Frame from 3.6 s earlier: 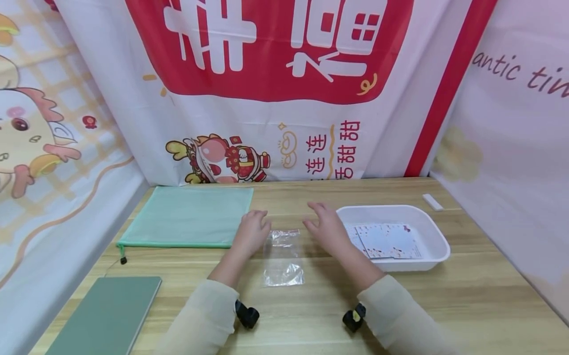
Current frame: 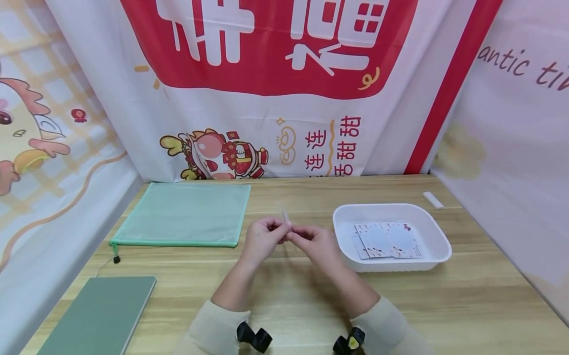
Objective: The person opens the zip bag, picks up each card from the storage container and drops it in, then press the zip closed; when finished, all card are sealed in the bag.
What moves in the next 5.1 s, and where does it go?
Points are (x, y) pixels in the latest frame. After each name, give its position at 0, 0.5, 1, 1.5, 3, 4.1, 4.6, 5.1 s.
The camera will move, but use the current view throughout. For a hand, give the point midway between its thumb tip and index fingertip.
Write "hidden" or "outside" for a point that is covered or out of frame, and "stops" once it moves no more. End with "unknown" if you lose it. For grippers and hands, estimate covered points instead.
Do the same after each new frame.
clear plastic zip bag: (284, 232) (283, 231) (289, 233) (289, 233) (288, 236) (284, 233) (279, 237) (280, 245)
left hand: (286, 225) (288, 226) (291, 225) (288, 223) (276, 219) (291, 228) (292, 235) (293, 240)
right hand: (283, 230) (289, 228) (290, 229) (291, 231) (299, 228) (300, 229) (315, 218) (374, 209)

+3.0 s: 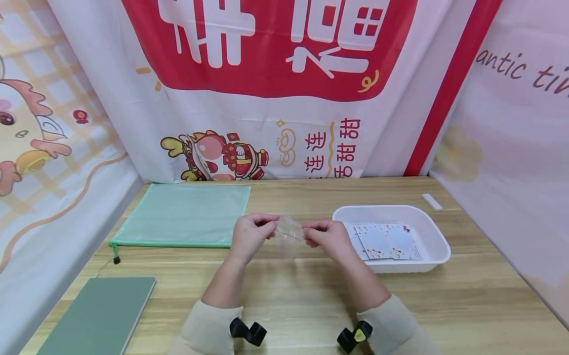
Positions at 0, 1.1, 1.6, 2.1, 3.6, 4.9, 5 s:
clear plastic zip bag: (288, 237) (284, 234) (279, 238) (280, 246) (282, 246) (278, 238) (278, 238)
white floral card: (402, 242) (402, 242) (402, 242) (402, 242) (396, 238) (315, 229) (315, 230)
left hand: (276, 220) (291, 229) (292, 236) (292, 241) (293, 241) (290, 236) (290, 236)
right hand: (299, 229) (300, 230) (314, 219) (373, 210) (389, 223) (333, 220) (331, 222)

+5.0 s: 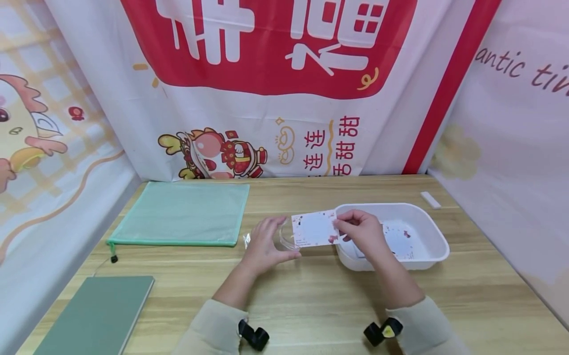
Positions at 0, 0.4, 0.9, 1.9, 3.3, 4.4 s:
white floral card: (316, 228) (314, 232) (311, 232) (291, 235) (279, 239) (279, 239)
right hand: (331, 220) (329, 222) (325, 221) (301, 226) (286, 235) (372, 214)

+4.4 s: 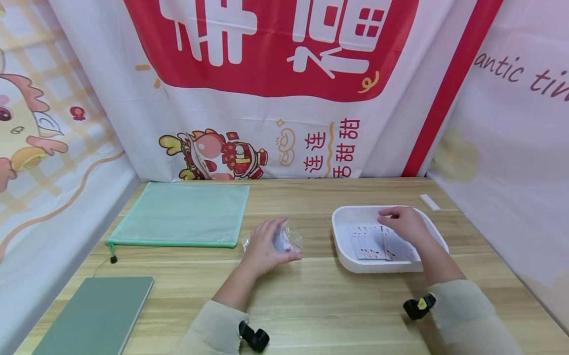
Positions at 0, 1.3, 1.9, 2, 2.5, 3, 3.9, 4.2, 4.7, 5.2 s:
white floral card: (397, 245) (395, 240) (392, 226) (388, 219) (358, 208) (323, 223) (308, 233) (297, 236) (290, 237) (281, 239)
right hand: (372, 216) (389, 225) (391, 211) (390, 206) (370, 192) (340, 209) (321, 219) (308, 222) (302, 228) (287, 237)

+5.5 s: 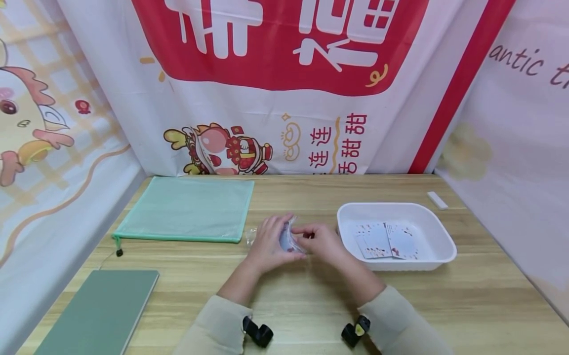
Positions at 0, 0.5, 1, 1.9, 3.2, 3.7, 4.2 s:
white floral card: (403, 241) (403, 241) (403, 241) (401, 241) (393, 223) (346, 209) (320, 229)
right hand: (289, 235) (323, 217) (375, 212) (387, 232) (392, 207) (364, 202) (336, 221)

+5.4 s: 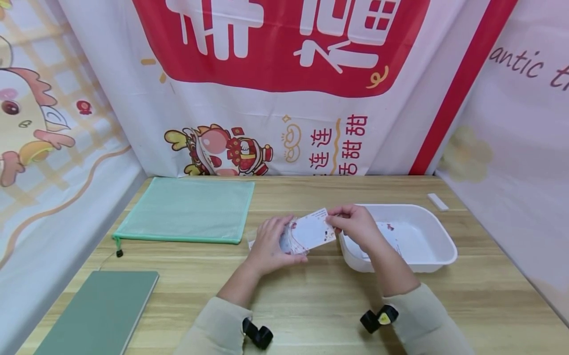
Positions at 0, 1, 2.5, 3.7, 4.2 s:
white floral card: (311, 231) (294, 235) (286, 239) stops
right hand: (322, 217) (304, 232) (373, 215) (378, 228) (385, 216)

